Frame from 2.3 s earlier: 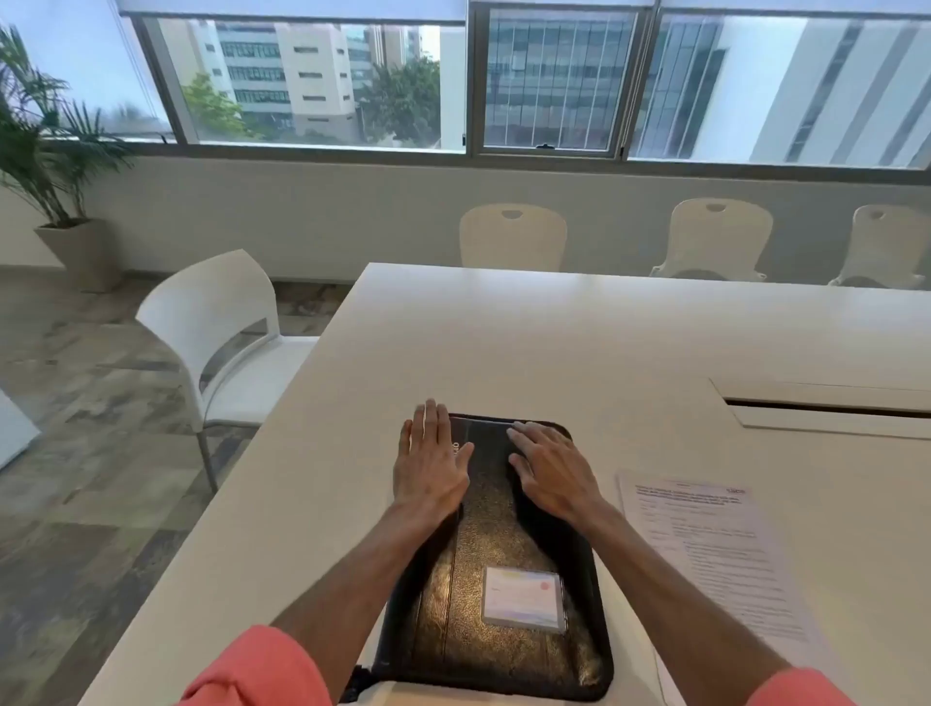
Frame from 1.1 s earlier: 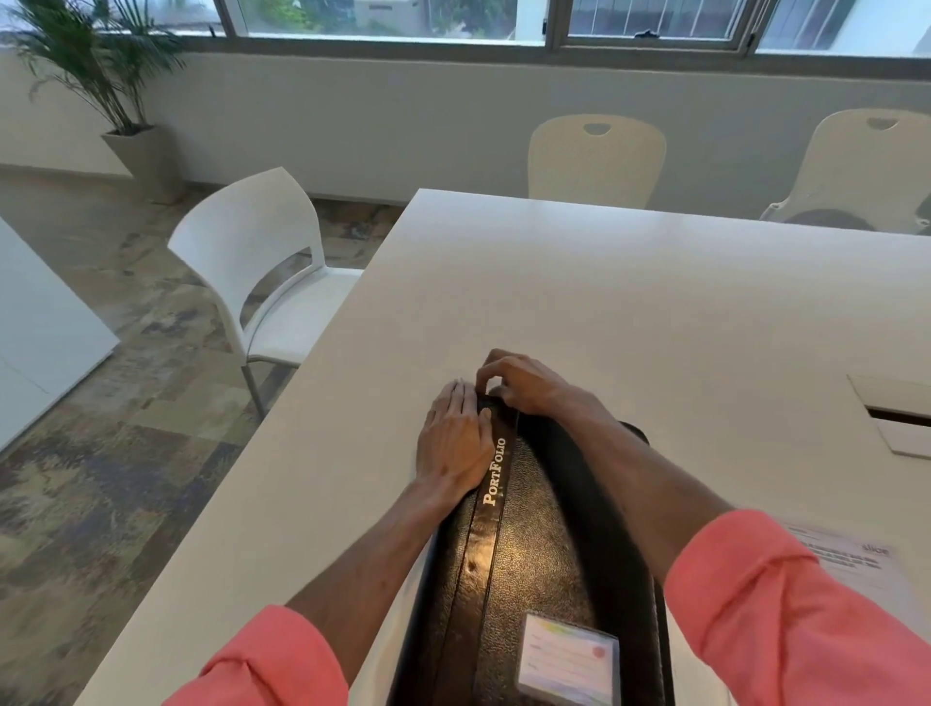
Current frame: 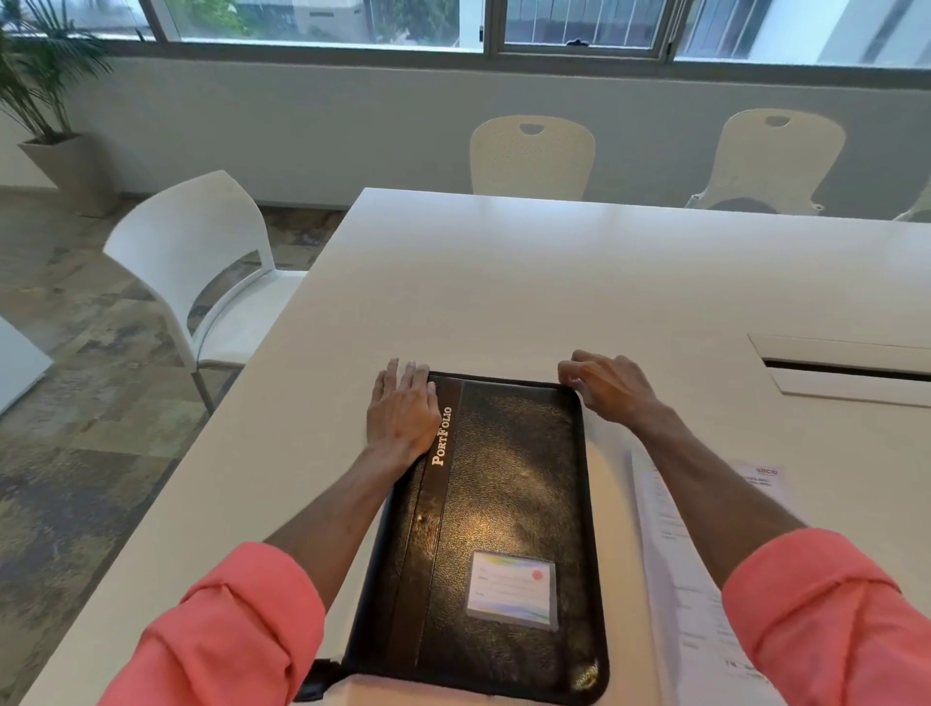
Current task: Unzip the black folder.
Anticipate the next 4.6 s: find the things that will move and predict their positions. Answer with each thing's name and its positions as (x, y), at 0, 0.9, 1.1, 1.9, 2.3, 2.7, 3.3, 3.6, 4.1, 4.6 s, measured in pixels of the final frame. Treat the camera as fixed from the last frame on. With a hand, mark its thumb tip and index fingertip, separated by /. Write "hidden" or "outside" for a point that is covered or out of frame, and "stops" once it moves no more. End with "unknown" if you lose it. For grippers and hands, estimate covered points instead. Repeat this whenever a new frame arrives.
black zippered portfolio folder: (489, 517) (490, 516) (491, 515) (488, 512) (489, 518) (489, 521) (492, 530) (491, 534) stops
left hand: (431, 383)/(422, 363) (558, 461)/(555, 415) (558, 462)/(556, 414) (558, 460)/(553, 416) (552, 527)/(552, 471) (552, 535)/(551, 477) (486, 535)/(472, 478) (458, 546)/(431, 482) (451, 544)/(430, 483) (438, 550)/(422, 487)
right hand: (569, 374)/(566, 379) (601, 419)/(597, 421) (603, 438)/(599, 440) (605, 540)/(601, 542) (606, 539)/(606, 544) (615, 609)/(614, 616) (606, 697)/(611, 701) outside outside outside

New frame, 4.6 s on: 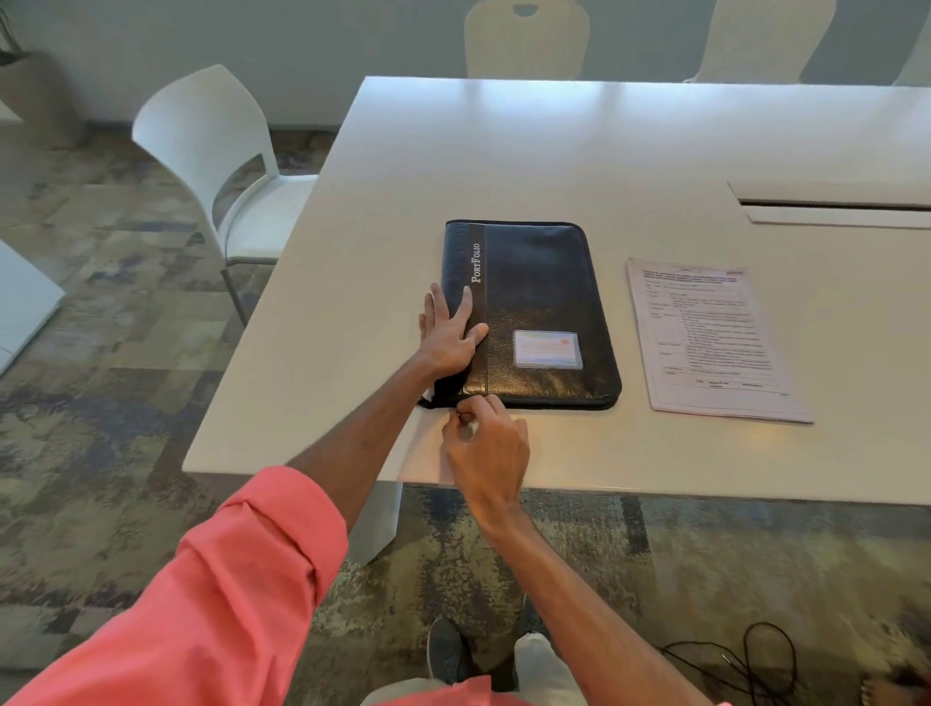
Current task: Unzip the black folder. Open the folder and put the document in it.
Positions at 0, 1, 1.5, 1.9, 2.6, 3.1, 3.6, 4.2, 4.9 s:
black zippered portfolio folder: (524, 309) (521, 307) (515, 307) (519, 309) (526, 290) (467, 295) (446, 309) (440, 317) (438, 316)
left hand: (484, 326)/(465, 289) (473, 326)/(465, 290) (493, 319)/(469, 282) (509, 326)/(474, 282) (531, 207)/(506, 194) (452, 173)/(441, 137) (302, 239)/(293, 191) (331, 278)/(282, 258) (355, 273)/(330, 221)
right hand: (455, 415)/(458, 409) (425, 409)/(433, 416) (599, 345)/(611, 331) (603, 334)/(613, 332) (586, 215)/(565, 230) (477, 228)/(458, 213) (433, 298)/(433, 249) (494, 303)/(504, 271) (509, 289)/(522, 260)

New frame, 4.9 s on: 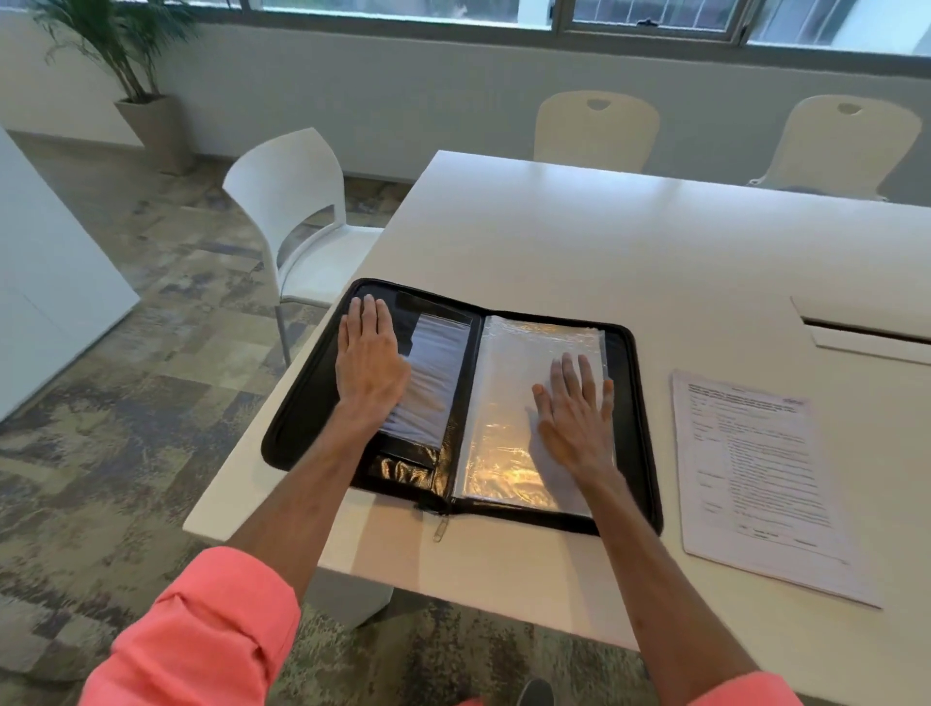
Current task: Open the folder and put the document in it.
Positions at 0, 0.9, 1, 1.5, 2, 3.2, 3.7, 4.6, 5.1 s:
printed paper document: (762, 477) (762, 477) (770, 477) (781, 472) (804, 461) (886, 348) (732, 310) (606, 248) (643, 222)
left hand: (391, 348)/(376, 296) (695, 417)/(688, 380) (699, 416)/(687, 376) (703, 419)/(687, 408) (709, 399)/(673, 380) (774, 335)/(781, 333) (644, 292)/(652, 289) (498, 274)/(508, 273) (540, 341)/(546, 319)
right hand: (542, 387)/(560, 357) (790, 446)/(828, 443) (799, 452)/(845, 462) (810, 450)/(839, 447) (835, 436)/(821, 421) (860, 392)/(867, 375) (761, 307)/(742, 305) (634, 272)/(628, 272) (658, 263)/(661, 259)

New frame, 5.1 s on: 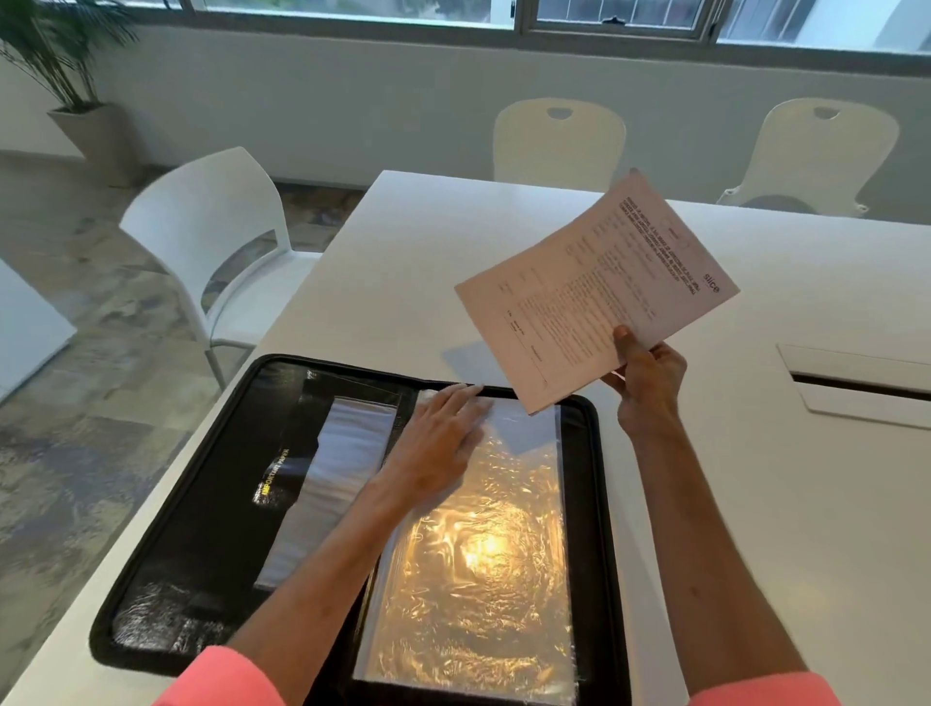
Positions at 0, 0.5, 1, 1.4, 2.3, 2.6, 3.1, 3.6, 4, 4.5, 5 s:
printed paper document: (594, 294) (597, 293) (596, 265) (555, 267) (548, 268) (541, 277) (516, 313) (518, 311) (515, 314) (509, 315) (516, 320)
left hand: (479, 427)/(488, 396) (475, 432)/(480, 412) (492, 434)/(487, 397) (484, 413)/(489, 406) (497, 433)/(500, 408) (490, 426)/(491, 411) (462, 403)/(463, 398) (430, 389)/(434, 389) (421, 387)/(426, 385) stops
right hand: (618, 331)/(622, 326) (616, 333)/(622, 327) (617, 308)/(620, 304) (583, 307)/(583, 303) (578, 304)/(578, 298) (574, 309)/(572, 305) (558, 319)/(554, 317) (557, 314)/(553, 314) (557, 314)/(552, 309) (550, 312)/(545, 308) (557, 317)/(554, 313)

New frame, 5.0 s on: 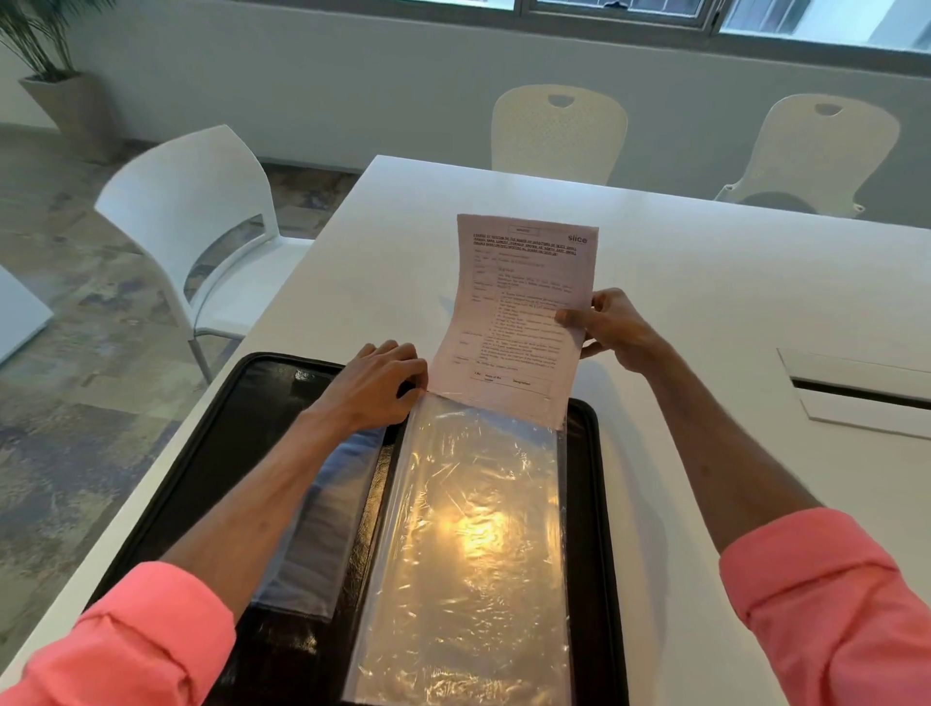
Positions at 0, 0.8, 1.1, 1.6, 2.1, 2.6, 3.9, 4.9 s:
printed paper document: (516, 320) (511, 320) (511, 316) (502, 327) (503, 332) (496, 347) (487, 382) (482, 471)
left hand: (423, 388)/(423, 383) (426, 390)/(430, 390) (414, 388)/(420, 396) (437, 397)/(436, 398) (521, 398)/(515, 399) (536, 407)/(521, 403) (449, 397)/(450, 394) (468, 401)/(464, 392)
right hand: (559, 318)/(555, 313) (552, 321)/(548, 314) (555, 316)/(550, 308) (540, 320)/(536, 314) (543, 327)/(541, 321) (531, 338)/(529, 334) (528, 336)/(523, 314) (524, 367)/(517, 359)

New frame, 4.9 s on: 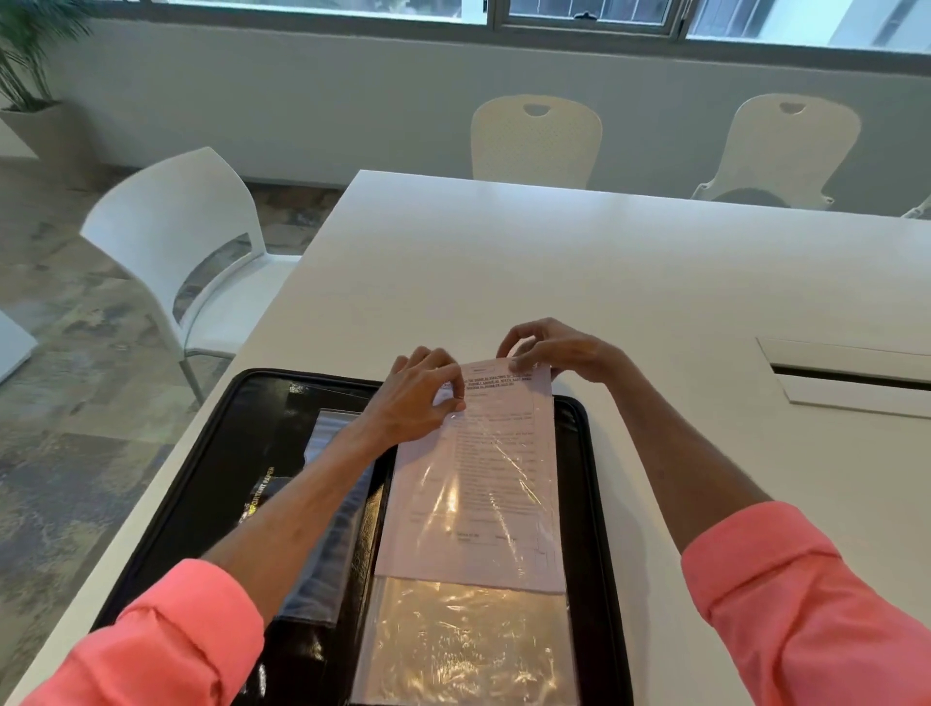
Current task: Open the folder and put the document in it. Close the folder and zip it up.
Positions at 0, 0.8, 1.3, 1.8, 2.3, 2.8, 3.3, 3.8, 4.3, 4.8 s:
black zippered portfolio folder: (371, 533) (371, 533) (371, 533) (371, 533) (371, 533) (371, 533) (377, 540) (352, 567) (419, 582) (498, 528)
printed paper document: (477, 469) (475, 529) (471, 552) stops
left hand: (461, 404)/(456, 395) (462, 399)/(456, 393) (464, 401)/(456, 392) (458, 401)/(459, 388) (419, 449)/(415, 407) (233, 507)/(215, 470) (170, 529)/(158, 488) (81, 479)/(124, 449) (334, 473)/(353, 410) (492, 552)/(510, 481)
right hand: (513, 367)/(507, 360) (483, 388)/(507, 404) (496, 422)/(490, 422) (513, 409)/(523, 408) (462, 444)/(453, 430) (316, 511)/(307, 477) (232, 534)/(263, 469) (231, 501)/(274, 450) (412, 415)/(376, 453) (593, 484)/(600, 541)

